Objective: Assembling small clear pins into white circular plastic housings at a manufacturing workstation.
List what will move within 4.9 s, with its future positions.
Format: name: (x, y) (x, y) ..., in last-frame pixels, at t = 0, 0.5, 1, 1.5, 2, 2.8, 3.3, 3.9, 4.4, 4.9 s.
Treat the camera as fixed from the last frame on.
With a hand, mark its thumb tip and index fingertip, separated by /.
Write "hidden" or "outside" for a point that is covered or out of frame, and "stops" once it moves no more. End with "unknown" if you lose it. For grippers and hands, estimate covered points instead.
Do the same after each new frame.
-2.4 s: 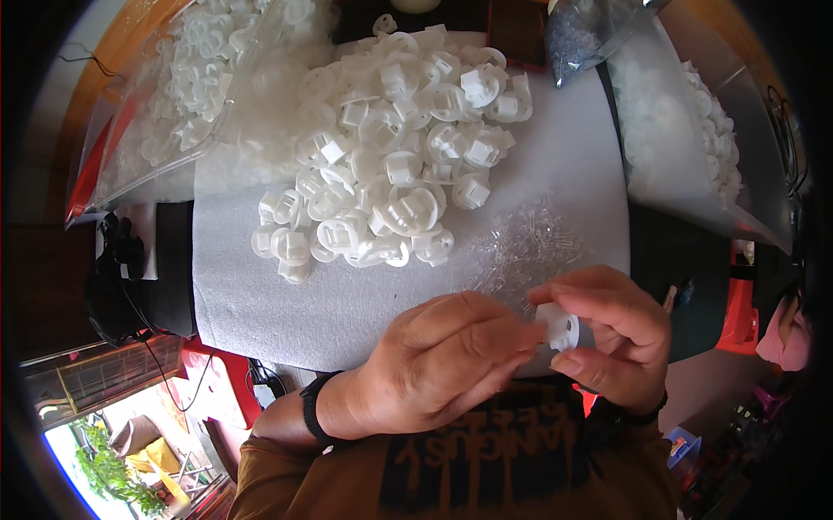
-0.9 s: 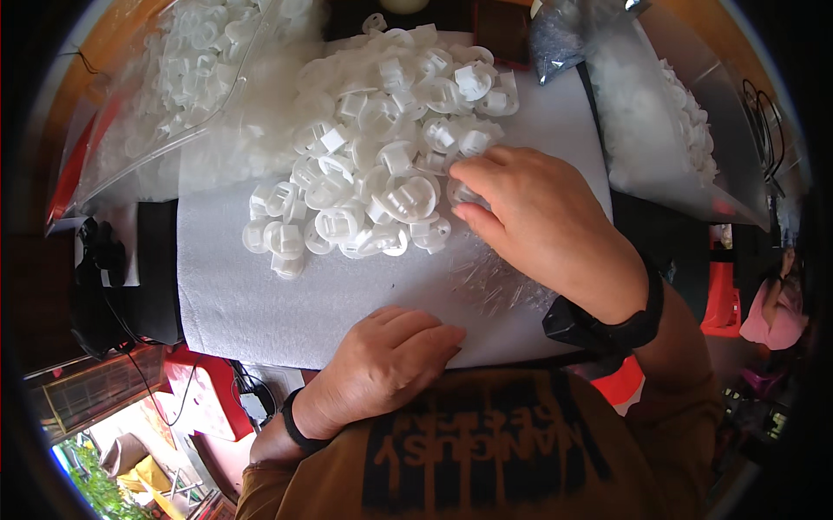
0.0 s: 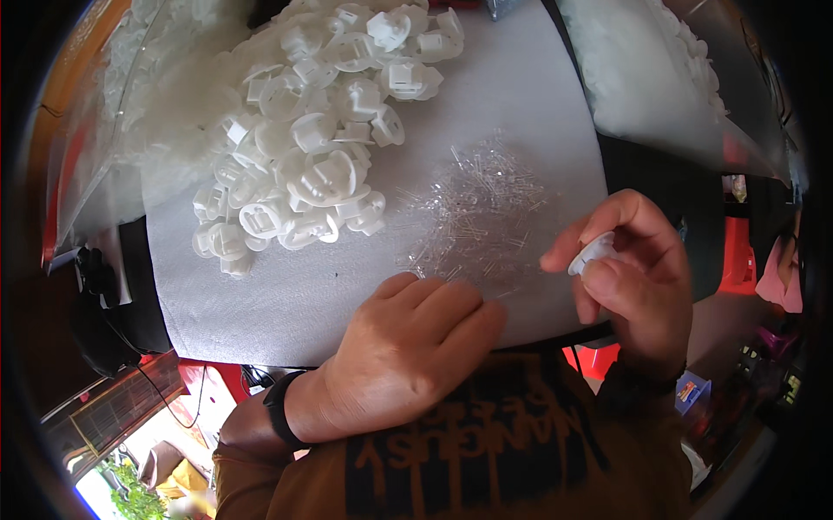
white circular plastic housing: (592, 253) (603, 256) (546, 271) (519, 306) (539, 305) (528, 292) (520, 297) (528, 303) (520, 312) (522, 304)
small clear pin: hidden hidden (345, 297) (373, 304) (418, 313) (481, 320) (484, 316) (491, 318) (496, 320) (499, 318)
left hand: (470, 336)/(491, 312) (472, 312)/(482, 304) (333, 312)/(325, 304) (347, 324)/(357, 292) (397, 320)/(409, 296) (449, 331)/(441, 308) (461, 323)/(442, 307) unknown
right hand: (590, 266)/(582, 230) (599, 264)/(577, 228) (580, 287)/(530, 203) (555, 332)/(503, 238) (559, 335)/(511, 250) (555, 316)/(508, 235) (551, 328)/(510, 244) (587, 286)/(491, 255) (590, 300)/(482, 261) (588, 303)/(489, 259)

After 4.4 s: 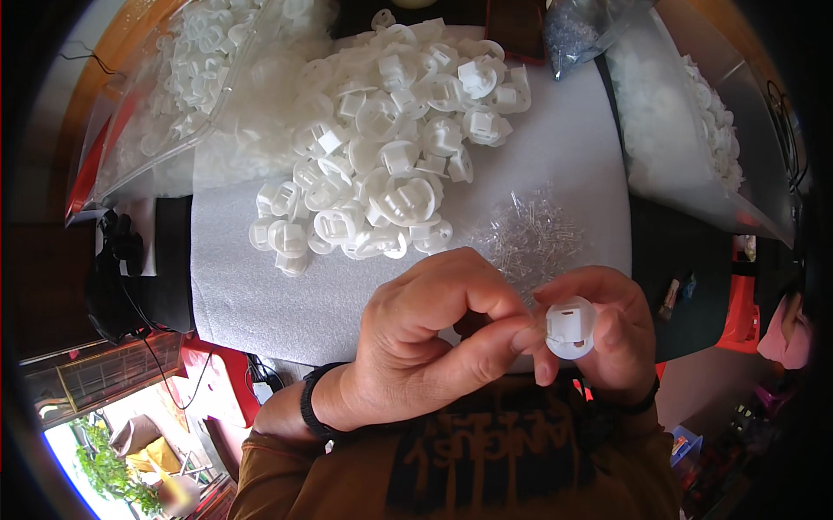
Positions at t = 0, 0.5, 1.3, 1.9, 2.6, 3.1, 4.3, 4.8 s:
white circular plastic housing: (570, 328) (571, 324) (566, 326) (565, 312) (558, 309) (553, 315) (624, 328) hidden
small clear pin: (547, 335) (548, 334) (540, 331) (534, 319) (533, 312) (531, 322) (602, 317) hidden
left hand: (529, 345)/(514, 328) (530, 346)/(512, 329) (532, 355)/(522, 331) (526, 345)/(517, 327) (512, 333)/(520, 315) (513, 332)/(520, 313) (453, 334)/(472, 296) (422, 336)/(433, 314)
right hand: (616, 326)/(532, 290) (614, 328)/(538, 289) (576, 370)/(556, 286) (558, 344)/(569, 288) (560, 353)/(569, 284) (555, 347)/(556, 291) (604, 373)/(646, 288) (529, 209)/(523, 141)

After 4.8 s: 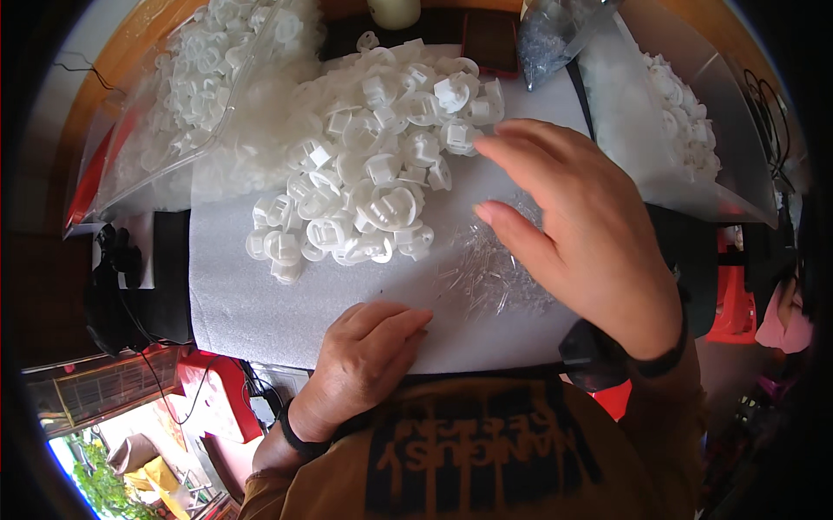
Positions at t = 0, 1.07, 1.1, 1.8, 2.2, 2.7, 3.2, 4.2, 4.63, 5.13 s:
white circular plastic housing: (459, 136) (536, 396) (529, 406) (504, 466) (506, 479) (515, 498) (570, 318) (561, 316) (565, 316) (549, 333)
small clear pin: hidden hidden hidden hidden (420, 318) (439, 320) (480, 316) (546, 332) (553, 340) (560, 320)
left hand: (413, 337)/(423, 314) (430, 310)/(443, 286) (430, 310)/(443, 286) (407, 309)/(414, 287) (400, 323)/(411, 306) (418, 331)/(430, 315) (446, 321)/(462, 310) (512, 340)/(533, 326) (515, 346)/(533, 335) (517, 360)/(530, 333)
right hand: (506, 209)/(498, 147) (550, 421)/(537, 377) (545, 435)/(529, 392) (528, 474)/(501, 456) (538, 485)/(515, 481) (542, 504)/(515, 498) (599, 335)/(552, 269) (588, 336)/(552, 282) (580, 351)/(571, 291) (549, 364)/(551, 317)

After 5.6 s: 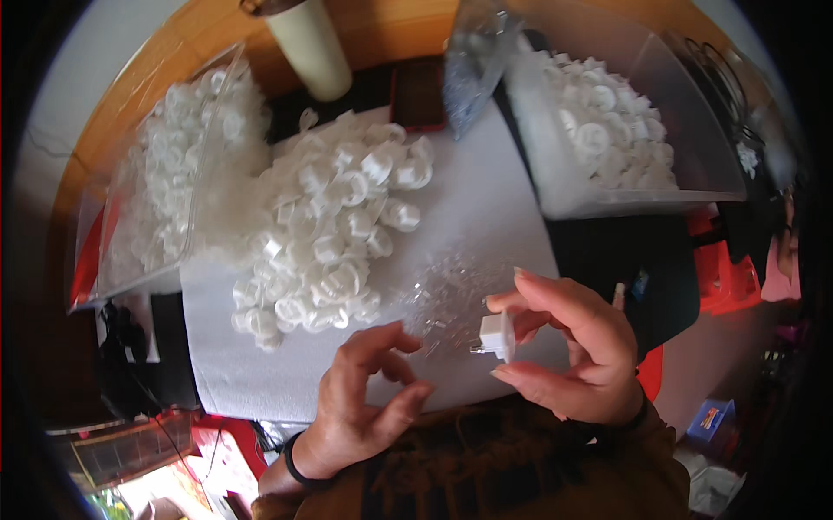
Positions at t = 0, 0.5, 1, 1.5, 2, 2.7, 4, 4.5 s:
white circular plastic housing: (341, 282) (341, 282) (347, 280) (354, 278) (433, 365) (438, 415) (582, 330) (577, 358)
left hand: (426, 389)/(400, 335) (387, 380)/(388, 363) (393, 390)/(394, 376) (398, 390)/(394, 379) (391, 395)/(375, 353) (438, 424)/(418, 383) (486, 365)/(506, 337) (490, 366)/(498, 356)
right hand: (503, 370)/(516, 277) (684, 193)/(735, 95) (382, 325)/(336, 271) (376, 289)/(352, 265) (443, 369)/(427, 331) (464, 419)/(432, 393) (608, 330)/(552, 312) (602, 361)/(539, 340)

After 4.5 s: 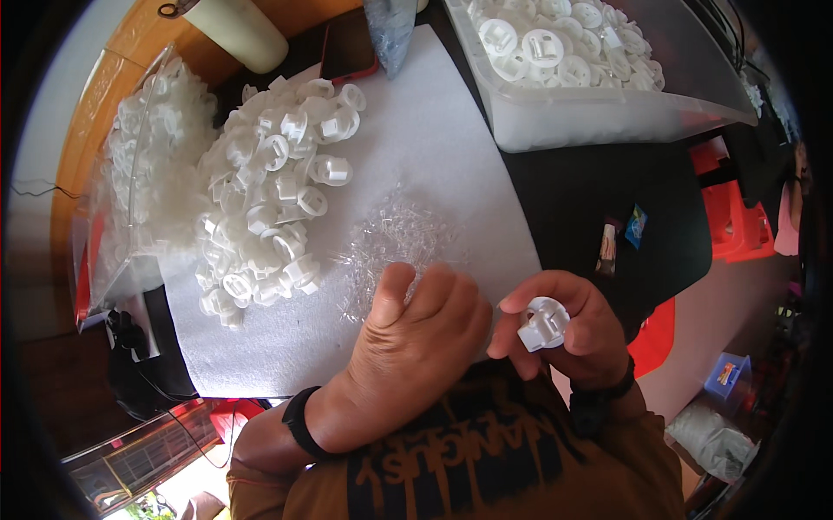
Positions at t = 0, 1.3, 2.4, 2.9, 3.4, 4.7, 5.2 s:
white circular plastic housing: (543, 324) (415, 337) hidden (401, 342) (400, 341) (422, 352) (420, 358)
small clear pin: hidden (346, 353) (362, 367) (363, 369) (372, 364) (402, 379) (403, 372)
left hand: (454, 328)/(460, 317) (332, 369)/(321, 342) (353, 378)/(333, 361) (356, 379)/(338, 371) (361, 375)/(350, 367) (394, 393)/(375, 380) (404, 387)/(384, 379)
right hand: (578, 329)/(502, 298) (442, 364)/(385, 301) unknown

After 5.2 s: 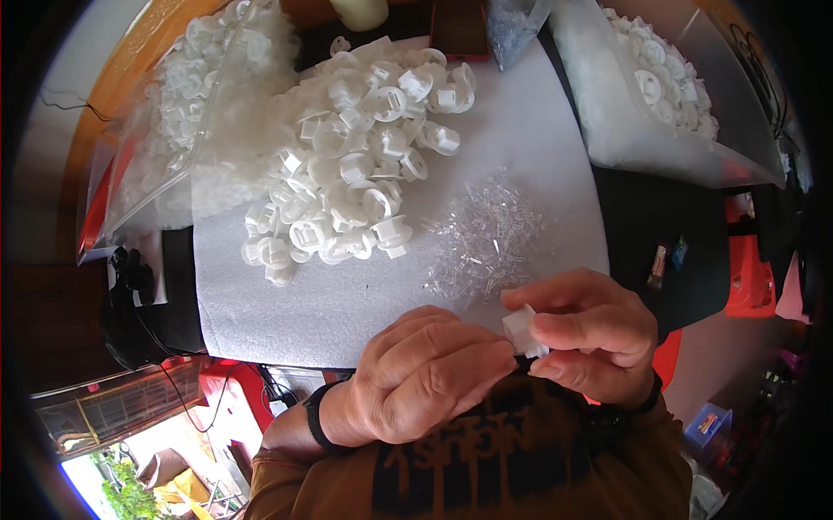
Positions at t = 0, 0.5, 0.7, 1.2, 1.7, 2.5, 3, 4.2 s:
white circular plastic housing: (526, 331) (522, 319) (522, 312) hidden hidden hidden hidden hidden
white circular plastic housing: (392, 235) (392, 235) (392, 235) (392, 235) (392, 235) (388, 236) (537, 269) (559, 305)
left hand: (498, 362)/(501, 347) (486, 347)/(492, 323) (488, 340)/(497, 313) (414, 332)/(412, 300) (398, 333)/(399, 315) (402, 339)/(402, 319) (399, 332)/(403, 312) (423, 278)/(424, 267)
right hand: (533, 369)/(529, 328) (528, 358)/(525, 314) (528, 359)/(522, 312) (723, 161)/(753, 85) (467, 273)/(448, 203) (421, 254)/(413, 243) (555, 279)/(565, 261) (583, 300)/(543, 273)

